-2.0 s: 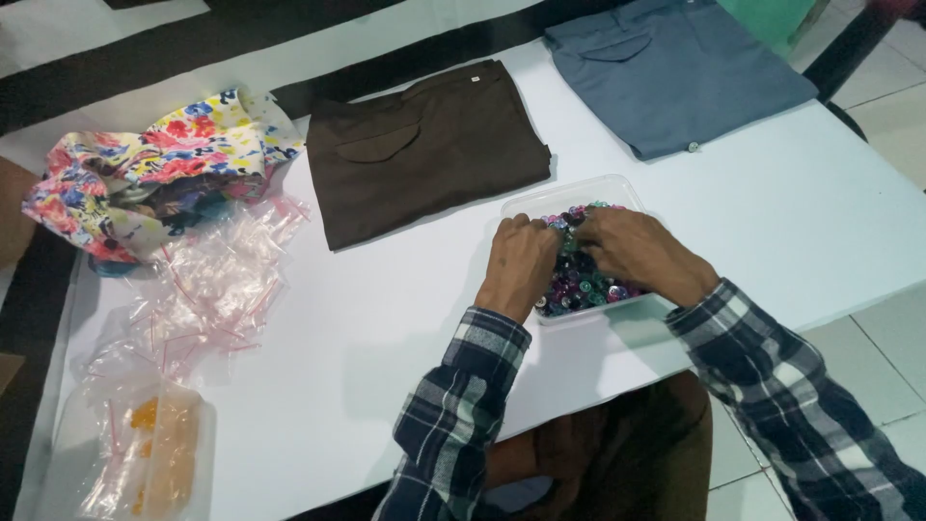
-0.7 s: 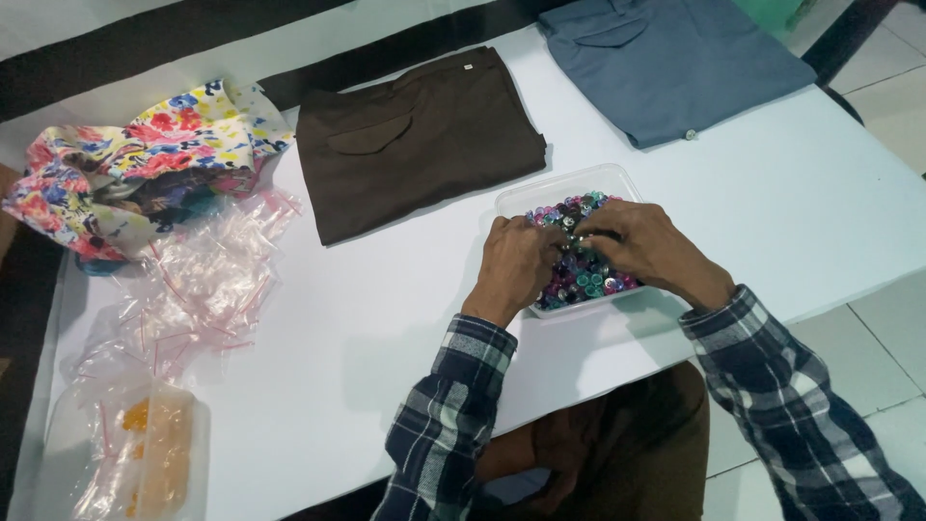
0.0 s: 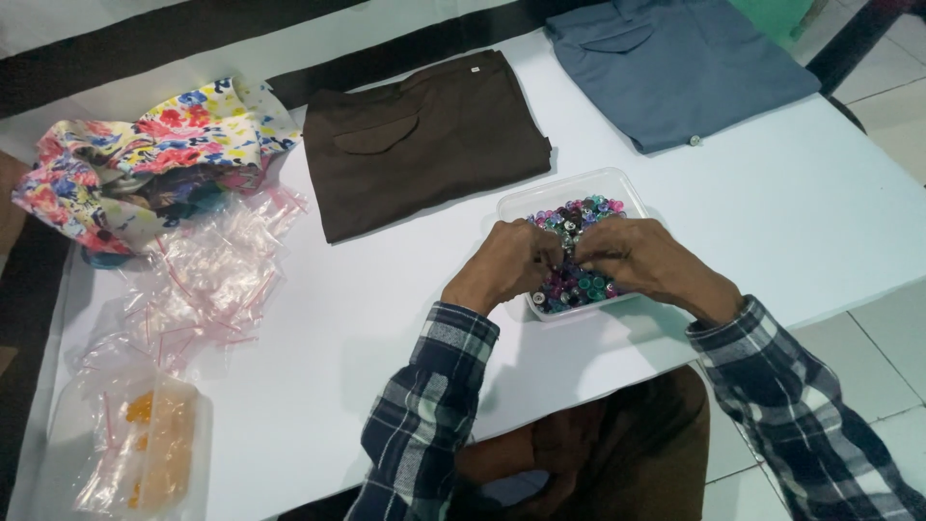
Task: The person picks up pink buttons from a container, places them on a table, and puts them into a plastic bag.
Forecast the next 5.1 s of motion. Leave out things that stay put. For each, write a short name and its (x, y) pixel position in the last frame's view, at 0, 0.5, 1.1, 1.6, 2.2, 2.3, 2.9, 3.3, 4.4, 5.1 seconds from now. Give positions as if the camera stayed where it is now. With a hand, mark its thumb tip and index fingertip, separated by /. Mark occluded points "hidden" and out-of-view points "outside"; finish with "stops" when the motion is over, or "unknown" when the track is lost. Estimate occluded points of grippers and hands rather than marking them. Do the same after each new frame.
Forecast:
small bunch of pink buttons: hidden hidden hidden hidden hidden hidden (561, 248) (556, 246) (393, 326) (397, 330)
left hand: (545, 274)/(564, 256) (545, 274)/(557, 262) (551, 270)/(563, 258) (526, 262)/(535, 259) (535, 258)/(548, 252) (532, 259)/(545, 254) (551, 253)/(553, 242) (549, 254)/(548, 239) (398, 325)/(394, 319) (441, 307)/(430, 289)
right hand: (585, 263)/(569, 251) (590, 279)/(581, 270) (582, 270)/(573, 255) (569, 265)/(561, 260) (571, 277)/(560, 270) (566, 281)/(555, 280) (569, 235)/(562, 233) (558, 236)/(550, 235) (398, 326)/(398, 320) (527, 262)/(521, 252)

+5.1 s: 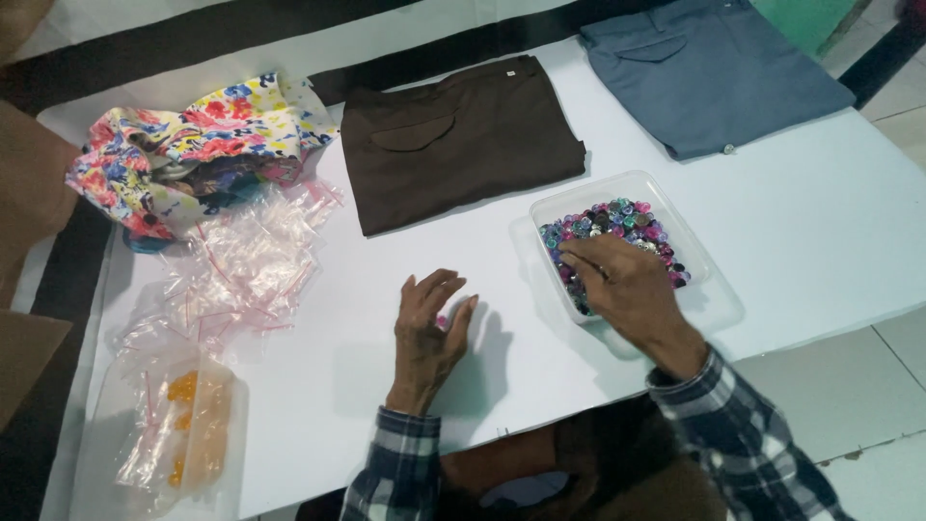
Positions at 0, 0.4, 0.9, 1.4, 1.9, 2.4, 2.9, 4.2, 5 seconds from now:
pink button: hidden hidden hidden hidden hidden hidden hidden (493, 305) (403, 334)
left hand: (478, 299)/(468, 281) (586, 288)/(571, 290) (566, 276)/(570, 271) (576, 255)/(585, 249) (611, 272)/(625, 264) (614, 255)/(627, 247) (626, 258)/(635, 242) (505, 317)/(492, 295) (409, 340)/(407, 326)
right hand: (567, 257)/(560, 248) (595, 268)/(583, 256) (613, 270)/(609, 266) (638, 232)/(622, 223) (663, 274)/(664, 272) (656, 282)/(659, 278) (642, 241)/(630, 230) (507, 308)/(499, 280) (452, 332)/(445, 319)

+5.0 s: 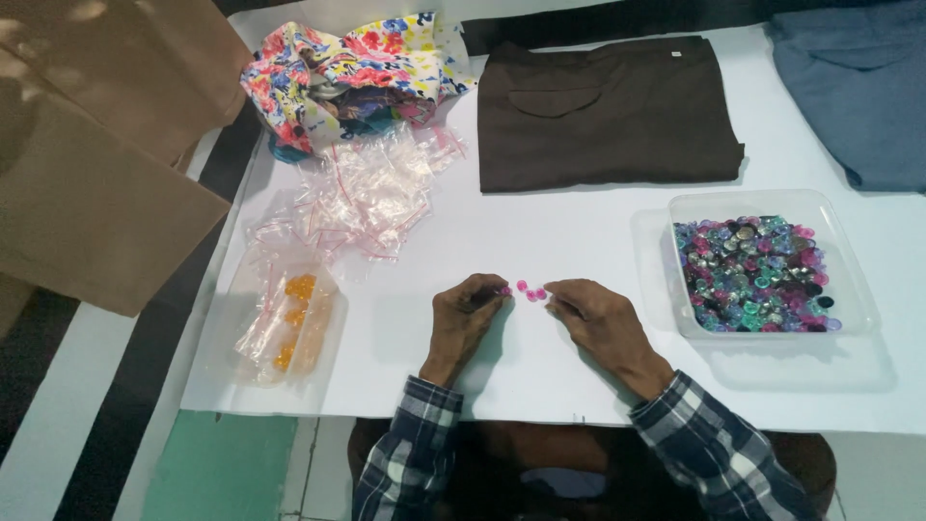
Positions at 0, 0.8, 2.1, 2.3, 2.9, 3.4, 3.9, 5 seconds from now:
small bunch of pink buttons: (531, 292) (566, 280) stops
pink button: (505, 291) (536, 298) stops
left hand: (507, 299)/(510, 285) (541, 312)/(557, 259) (565, 280)/(571, 248) (627, 266)/(633, 233) (736, 274)/(742, 282) (750, 248)/(764, 246) (721, 262)/(734, 261) (701, 251)/(729, 241)
right hand: (551, 303)/(547, 289) (571, 289)/(568, 271) (573, 293)/(573, 261) (623, 285)/(626, 262) (796, 312)/(786, 308) (800, 261)/(788, 228) (772, 287)/(762, 284) (770, 271)/(758, 263)

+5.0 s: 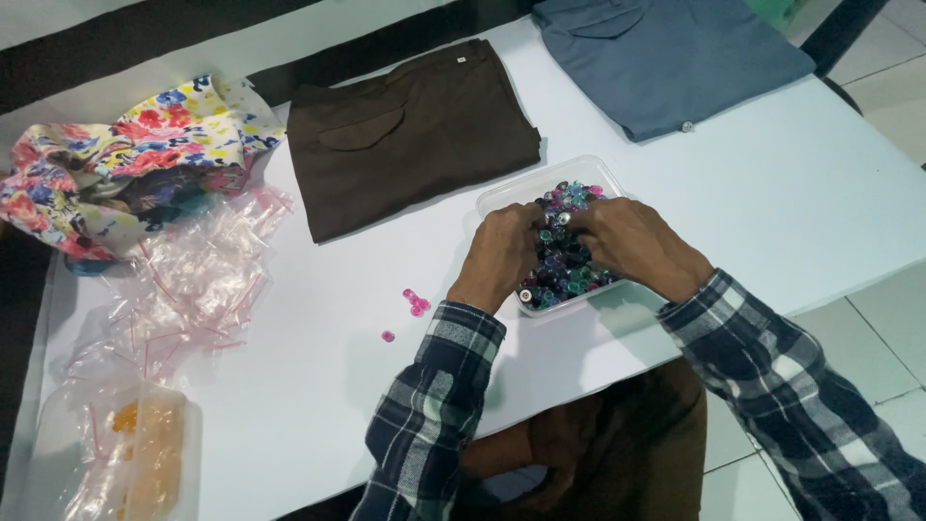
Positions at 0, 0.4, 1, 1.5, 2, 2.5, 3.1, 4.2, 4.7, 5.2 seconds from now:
pink button: (388, 336) (388, 336) (388, 336) (388, 336) (388, 336) (388, 336) (388, 336) (388, 336) (416, 321) (416, 326)
pink button: hidden hidden hidden hidden hidden (573, 230) (579, 229) (429, 332) (432, 321) (435, 321)
pink button: hidden hidden hidden hidden hidden hidden (567, 229) (381, 351) (424, 321) (426, 325)
left hand: (525, 238)/(545, 221) (524, 251)/(542, 233) (534, 243)/(542, 237) (547, 245)/(556, 231) (542, 239)/(547, 235) (564, 234)/(573, 219) (572, 242)/(571, 220) (385, 355)/(378, 347) (417, 329)/(404, 309) (415, 336)/(400, 315)
right hand: (585, 237)/(576, 232) (572, 250)/(561, 244) (583, 249)/(575, 241) (586, 240)/(573, 224) (586, 243)/(573, 232) (581, 238)/(570, 217) (577, 237)/(573, 186) (426, 338)/(425, 326) (432, 331)/(428, 307) (440, 331)/(435, 304)

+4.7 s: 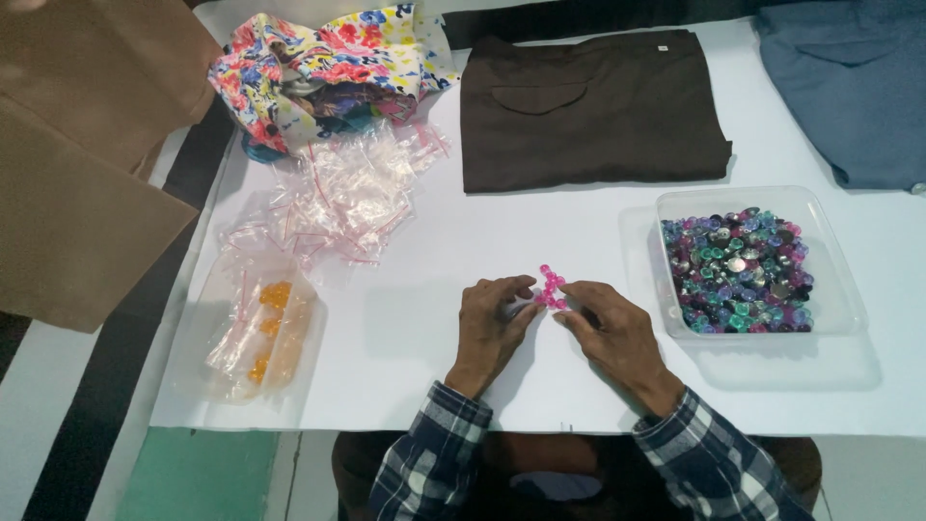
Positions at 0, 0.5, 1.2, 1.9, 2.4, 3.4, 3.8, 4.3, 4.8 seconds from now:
left hand: (539, 307)/(534, 283) (539, 313)/(531, 287) (538, 315)/(531, 289) (587, 307)/(579, 288) (715, 269)/(736, 264) (727, 265)/(741, 246) (627, 303)/(624, 273) (544, 302)/(539, 274) (543, 294)/(546, 267)
right hand: (560, 313)/(562, 289) (564, 316)/(567, 288) (562, 315)/(564, 289) (585, 320)/(585, 299) (770, 268)/(758, 251) (756, 268)/(746, 245) (634, 306)/(635, 285) (561, 307)/(557, 288) (556, 296)/(554, 266)

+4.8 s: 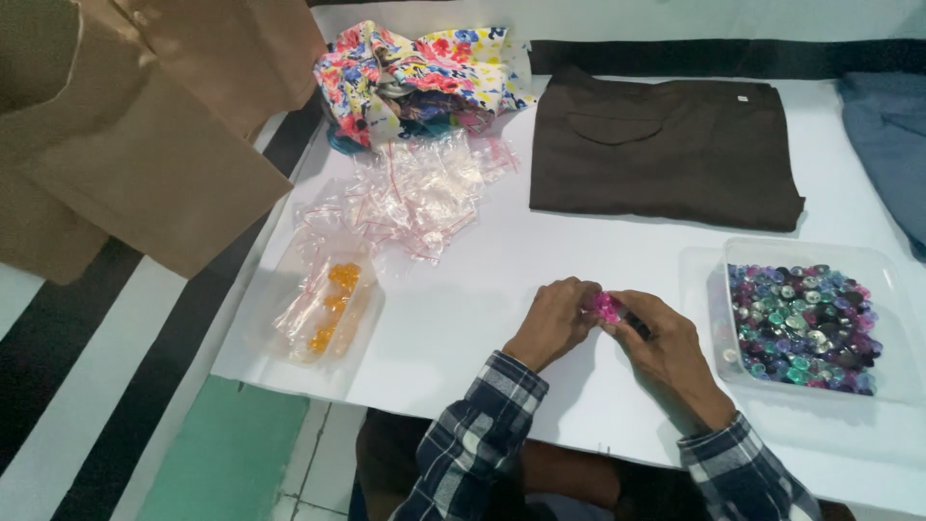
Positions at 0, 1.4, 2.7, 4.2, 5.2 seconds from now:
small clear plastic zip bag: hidden hidden (438, 181) (596, 288) (591, 281)
left hand: (595, 318)/(602, 292) (420, 230)/(392, 202) (418, 225)/(400, 201) (591, 299)/(591, 298) (575, 306)/(582, 298)
right hand: (610, 322)/(612, 293) (437, 205)/(435, 201) (442, 176)/(442, 170) (608, 290)/(596, 278) (594, 297)/(578, 287)

